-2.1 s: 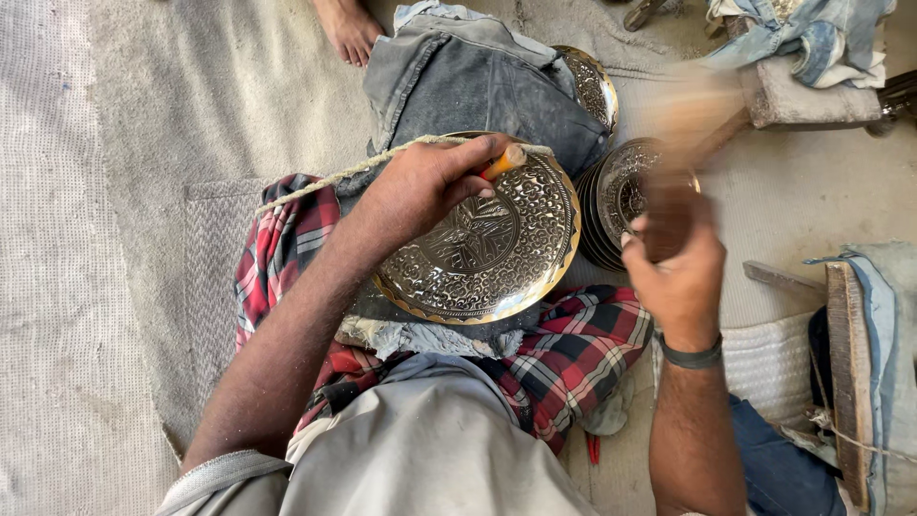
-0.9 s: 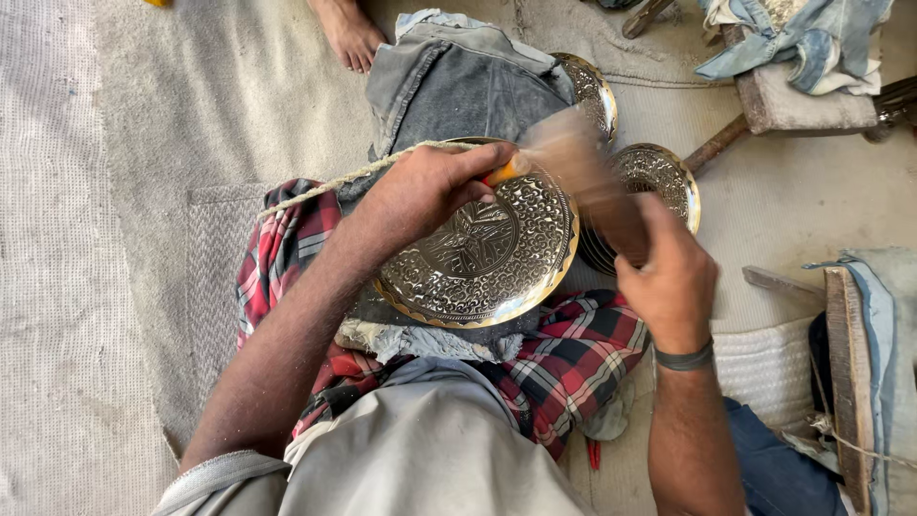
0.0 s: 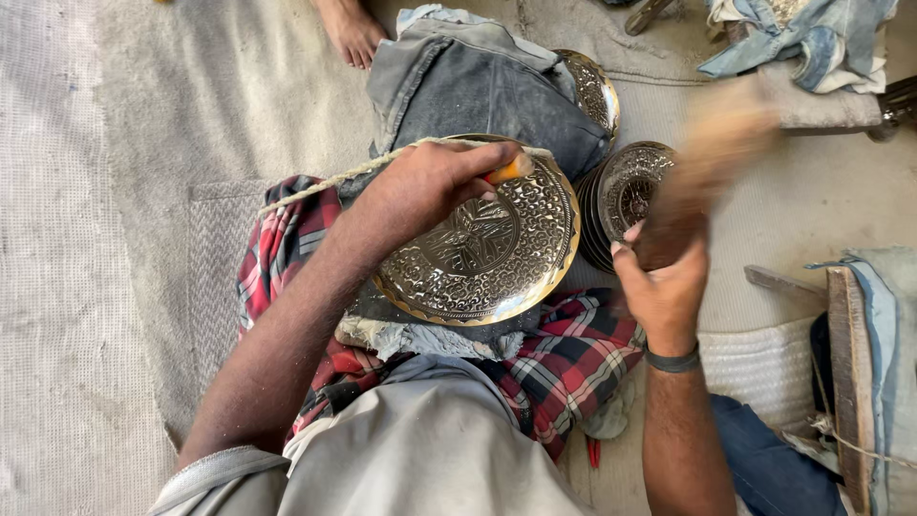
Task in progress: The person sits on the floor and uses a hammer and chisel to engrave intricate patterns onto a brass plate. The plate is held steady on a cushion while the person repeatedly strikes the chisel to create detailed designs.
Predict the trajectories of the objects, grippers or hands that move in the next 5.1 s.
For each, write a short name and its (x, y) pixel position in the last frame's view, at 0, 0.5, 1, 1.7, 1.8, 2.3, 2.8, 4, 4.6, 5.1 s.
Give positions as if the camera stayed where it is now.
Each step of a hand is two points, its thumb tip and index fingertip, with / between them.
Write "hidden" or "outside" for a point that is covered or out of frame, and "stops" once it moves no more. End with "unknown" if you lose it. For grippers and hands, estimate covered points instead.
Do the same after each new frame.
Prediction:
wooden mallet stick: (691, 186) (633, 207) (597, 213) (640, 282) (625, 287) (751, 196) (663, 187) (763, 162) (664, 186) (624, 220)
orange-handled chisel: (504, 172) (504, 171) (498, 175) (480, 171) (491, 176) (509, 191) stops
left hand: (493, 194)/(515, 151) (491, 193)/(514, 148) (492, 191)/(514, 149) (488, 200)/(480, 144) (496, 208)/(493, 154) (507, 220)/(515, 176) (506, 220)/(513, 172) (505, 215)/(516, 161) stops
right hand: (612, 248)/(655, 202) (610, 250)/(651, 209) (614, 248)/(648, 207) (586, 308)/(623, 287) (580, 318)/(614, 298) (645, 236)/(687, 206) (646, 242)/(674, 200) (643, 243)/(677, 197) (646, 245)/(677, 187) (645, 255)/(679, 198)

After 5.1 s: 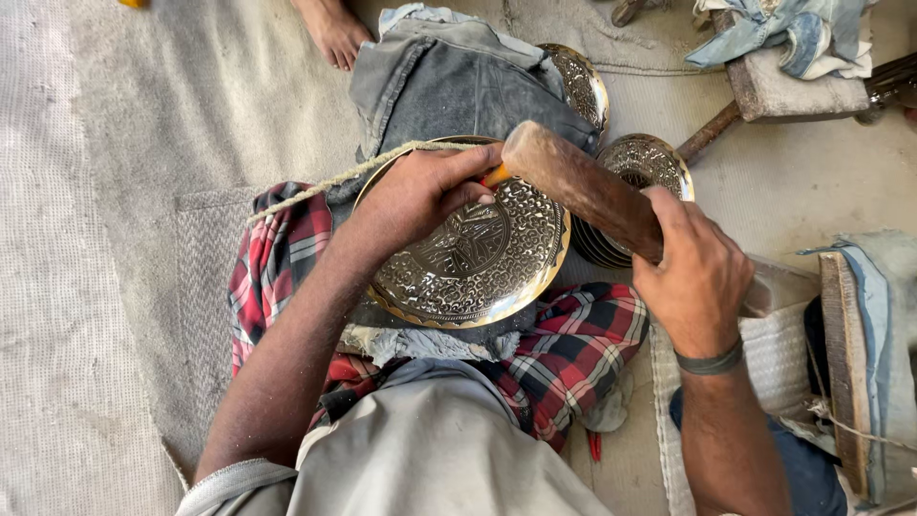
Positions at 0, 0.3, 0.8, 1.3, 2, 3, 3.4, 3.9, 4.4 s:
wooden mallet stick: (613, 208) (638, 183) (692, 151) (749, 145) (735, 160) (660, 193) (599, 208) (634, 294) (593, 216)
orange-handled chisel: (494, 176) (494, 169) (497, 169) (497, 168) (500, 166) (501, 168) (498, 167) (217, 278) (413, 163)
left hand: (494, 203)/(508, 150) (493, 195)/(501, 139) (497, 198)/(504, 145) (495, 196)/(505, 141) (498, 195)/(507, 140) (497, 195)/(506, 147) (498, 195)/(514, 146) (246, 279)/(222, 261) (439, 184)/(406, 139)
right hand: (635, 242)/(667, 184) (637, 240)/(672, 178) (635, 219)/(667, 163) (634, 221)/(679, 167) (633, 226)/(660, 187) (621, 236)/(664, 195) (616, 263)/(654, 213) (569, 317)/(601, 304) (603, 265)/(634, 214)

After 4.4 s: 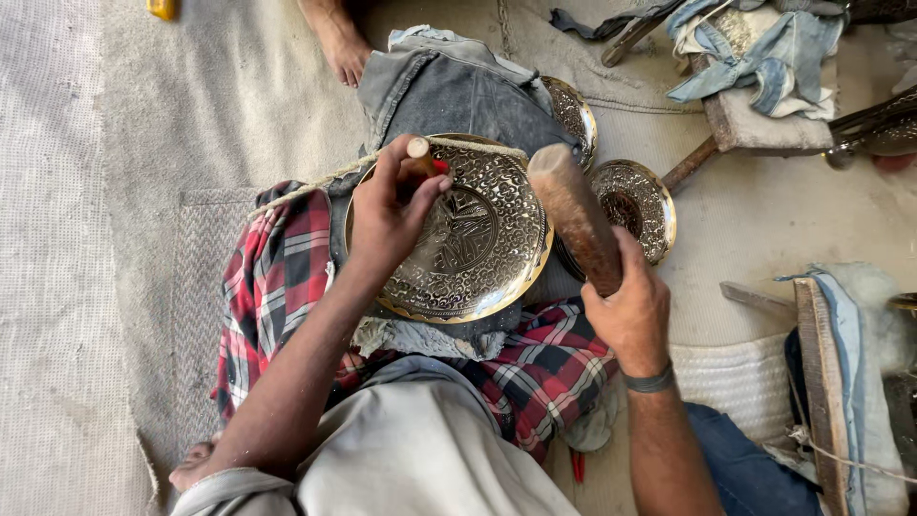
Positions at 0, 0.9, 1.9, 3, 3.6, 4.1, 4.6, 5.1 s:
wooden mallet stick: (582, 226) (580, 112) (594, 199) (610, 201) (720, 148) (603, 197) (609, 190) (678, 172)
orange-handled chisel: (423, 159) (449, 148) (494, 169) (486, 169) stops
left hand: (444, 181)/(418, 137) (460, 179)/(447, 130) (486, 187)/(506, 147) (485, 194)/(490, 141) (485, 190)/(488, 137) (481, 196)/(488, 145) stops
right hand: (589, 274)/(619, 226) (623, 193)/(606, 113) (600, 262)/(629, 211) (626, 232)/(647, 166) (632, 221)/(661, 167) (622, 237)/(650, 175) (632, 225)/(664, 166) (618, 229)/(648, 196)

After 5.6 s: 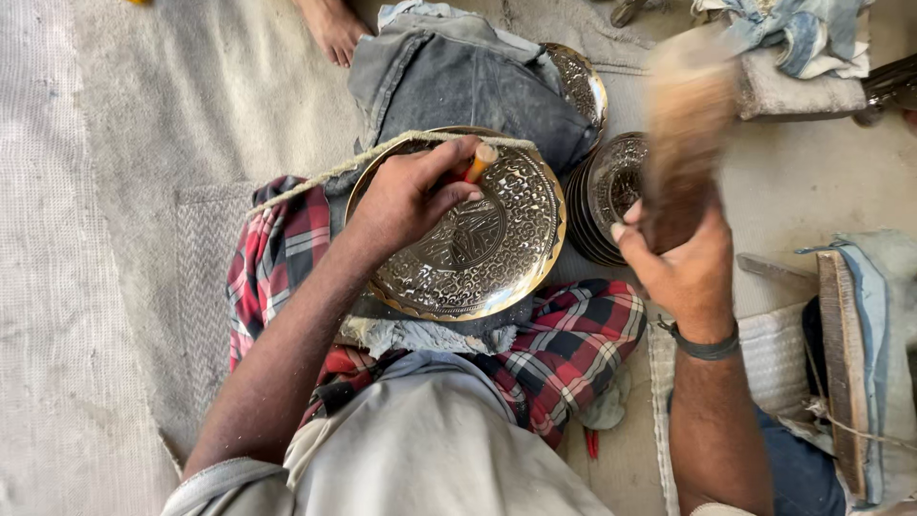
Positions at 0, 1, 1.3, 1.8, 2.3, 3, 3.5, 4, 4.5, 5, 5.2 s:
wooden mallet stick: (681, 158) (648, 306) (618, 289) (636, 296) (599, 258) (650, 224) (597, 237) (614, 221) (684, 230) (600, 246) (606, 244)
orange-handled chisel: (477, 166) (261, 263) (230, 239) (487, 189) (507, 206) (508, 207) (510, 208) (511, 209) (513, 211) stops
left hand: (478, 202)/(476, 145) (278, 260)/(254, 240) (263, 251)/(227, 223) (487, 223)/(494, 163) (501, 236)/(521, 192) (502, 235)/(525, 188) (505, 233)/(527, 189) (502, 231)/(528, 189) (503, 236)/(530, 193) (505, 236)/(539, 193) (504, 237)/(538, 195)
right hand: (618, 226)/(649, 172) (584, 323)/(614, 310) (566, 321)/(603, 309) (575, 320)/(611, 309) (584, 294)/(629, 254) (614, 283)/(641, 232) (616, 281)/(642, 241) (609, 286)/(637, 242) (603, 289)/(630, 255) (594, 306)/(624, 269) (593, 304)/(626, 269)

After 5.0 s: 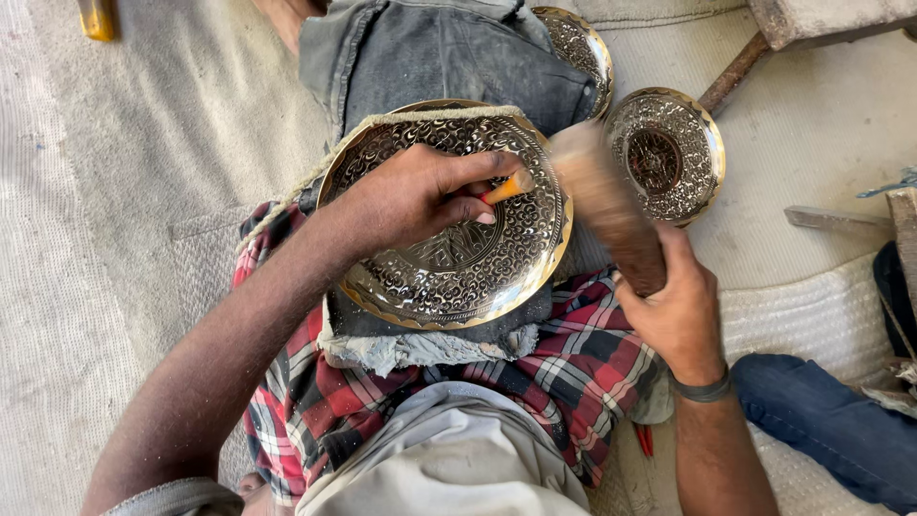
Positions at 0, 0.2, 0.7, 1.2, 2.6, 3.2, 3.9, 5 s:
wooden mallet stick: (613, 212) (620, 209) (603, 231) (637, 198) (628, 113) (589, 150) (564, 103) (624, 102)
orange-handled chisel: (503, 189) (505, 189) (503, 193) (470, 165) (471, 159) (479, 165) stops
left hand: (495, 217)/(525, 162) (494, 218)/(525, 164) (490, 216)/(524, 164) (486, 190)/(460, 133) (492, 186)/(465, 136) (498, 181)/(478, 121) (499, 183)/(483, 122) (493, 192)/(487, 131)
right hand: (616, 281)/(645, 235) (614, 280)/(647, 234) (617, 289)/(647, 241) (640, 267)/(675, 211) (668, 210)/(662, 109) (632, 195)/(641, 93) (624, 198)/(631, 95) (642, 199)/(672, 107)

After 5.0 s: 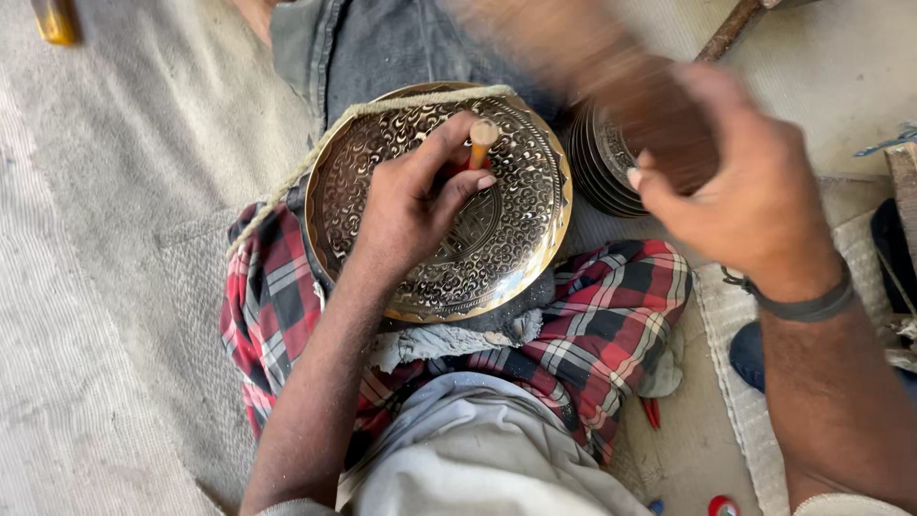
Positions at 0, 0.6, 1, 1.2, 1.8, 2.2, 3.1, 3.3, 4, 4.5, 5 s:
wooden mallet stick: (623, 79) (620, 148) (703, 111) (648, 96) (669, 95) (618, 153) (756, 111) (620, 135) (728, 114) (640, 148) (641, 159)
orange-handled chisel: (479, 149) (488, 159) (490, 148) (484, 152) (486, 152) (487, 160) (491, 160) (489, 165) (495, 167) (500, 166) (497, 173)
left hand: (489, 177)/(481, 115) (497, 185)/(488, 114) (493, 189)/(482, 120) (493, 187)/(481, 117) (494, 185)/(483, 114) (495, 190)/(486, 120) (494, 195)/(492, 127) (494, 195)/(495, 130) (496, 203)/(498, 137) (497, 203)/(503, 141) (495, 204)/(511, 141)
right hand: (643, 179)/(673, 83) (667, 186)/(693, 97) (650, 193)/(690, 105) (667, 186)/(700, 97) (683, 191)/(714, 113) (681, 192)/(704, 113) (667, 185)/(701, 116) (666, 209)/(687, 145) (665, 209)/(706, 138) (654, 217)/(689, 167) (658, 236)/(690, 169)

